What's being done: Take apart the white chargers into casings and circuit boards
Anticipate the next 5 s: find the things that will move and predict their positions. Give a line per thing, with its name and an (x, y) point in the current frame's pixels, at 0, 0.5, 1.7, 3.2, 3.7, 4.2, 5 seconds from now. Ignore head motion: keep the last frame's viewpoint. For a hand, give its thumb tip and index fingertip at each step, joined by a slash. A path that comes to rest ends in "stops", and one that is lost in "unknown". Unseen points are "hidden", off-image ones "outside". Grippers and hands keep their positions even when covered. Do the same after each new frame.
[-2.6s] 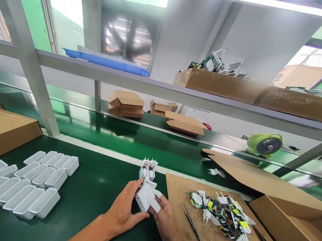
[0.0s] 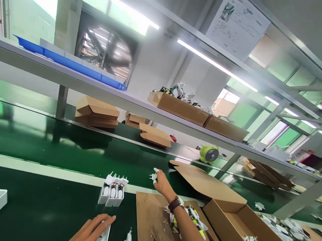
white charger casing: (91, 236) (101, 238) (101, 226) (105, 228) (110, 231) stops
circuit board with white plug: hidden outside (122, 218) (117, 229) (111, 231) (113, 229) hidden
circuit board with white pad and plug: (155, 177) (157, 205) (160, 212) stops
right hand: (148, 179)/(149, 172) (162, 206)/(155, 197) (124, 234)/(126, 206) outside/(120, 217) (117, 240)/(109, 230) outside/(112, 238) outside/(116, 237)

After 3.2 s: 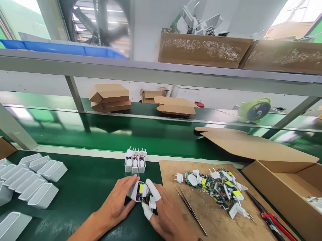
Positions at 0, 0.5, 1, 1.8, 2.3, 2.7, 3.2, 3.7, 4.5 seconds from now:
white charger casing: (135, 191) (139, 193) (142, 194) (140, 193) (143, 191) (138, 194) (140, 194) (146, 192) (141, 194)
left hand: (132, 195)/(137, 178) (134, 201)/(137, 178) (135, 183)/(134, 189) (144, 168)/(138, 179) (118, 176)/(120, 186) (125, 193)/(130, 178) (135, 203)/(133, 188) (143, 174)/(146, 176) (138, 210)/(135, 177)
right hand: (154, 205)/(145, 184) (148, 201)/(138, 193) (153, 202)/(143, 198) (158, 205)/(146, 198) (152, 198)/(141, 191) (150, 201)/(135, 193) (152, 203)/(137, 190) (159, 208)/(149, 206) (146, 196)/(143, 186)

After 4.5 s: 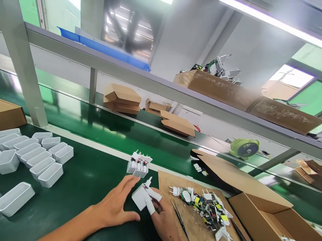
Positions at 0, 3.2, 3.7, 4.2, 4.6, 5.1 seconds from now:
white charger casing: (141, 197) (129, 164) stops
white charger casing: hidden hidden (125, 181) (128, 186) stops
circuit board with yellow transformer and plug: (202, 171) (177, 161) (151, 195) (154, 200) (159, 198) (169, 195)
right hand: (147, 200)/(145, 190) (172, 160)/(173, 156) (159, 202)/(149, 187) (150, 209)/(146, 185) (147, 212)/(145, 199) (150, 209)/(148, 197)

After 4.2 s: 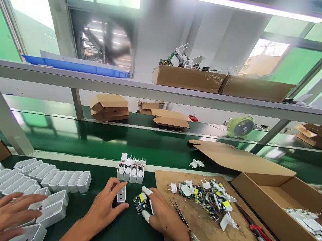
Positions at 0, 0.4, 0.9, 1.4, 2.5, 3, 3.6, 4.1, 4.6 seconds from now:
circuit board with yellow transformer and plug: (141, 202) (141, 207) (136, 209) (136, 207) (144, 190) (134, 196) stops
left hand: (123, 200)/(127, 185) (129, 210)/(131, 189) (128, 210)/(134, 197) (130, 209)/(134, 197) (123, 211)/(128, 180) (120, 206)/(126, 180) stops
right hand: (149, 212)/(142, 189) (145, 217)/(142, 203) (141, 213)/(140, 201) (139, 221)/(138, 196) (145, 201)/(146, 182) (144, 210)/(136, 185) (143, 212)/(134, 188) (143, 213)/(131, 190) (145, 215)/(133, 194)

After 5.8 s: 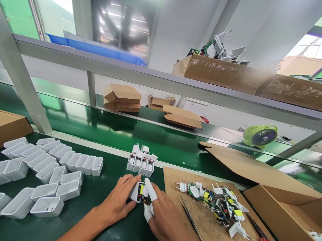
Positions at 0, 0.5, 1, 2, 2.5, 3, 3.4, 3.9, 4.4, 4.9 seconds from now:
white charger casing: (136, 192) (135, 192) (136, 194) hidden hidden hidden (136, 200) (136, 197) stops
circuit board with yellow transformer and plug: (144, 192) (143, 192) (143, 195) hidden hidden hidden (143, 200) stops
circuit board with white pad and plug: (144, 149) (144, 149) (144, 149) (180, 189) (200, 211) (203, 211) stops

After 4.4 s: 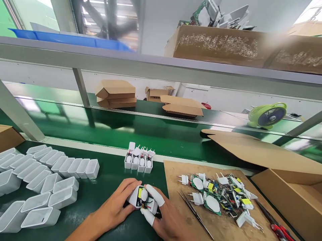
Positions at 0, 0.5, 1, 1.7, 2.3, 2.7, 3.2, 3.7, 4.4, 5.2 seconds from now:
right hand: (149, 209)/(143, 187) (150, 212)/(144, 188) (151, 210)/(143, 184) (150, 208)/(144, 187) (153, 212)/(145, 187) (154, 212)/(145, 188) (156, 214)/(146, 190) (153, 210)/(146, 188) (153, 210)/(145, 189) (150, 204)/(143, 193)

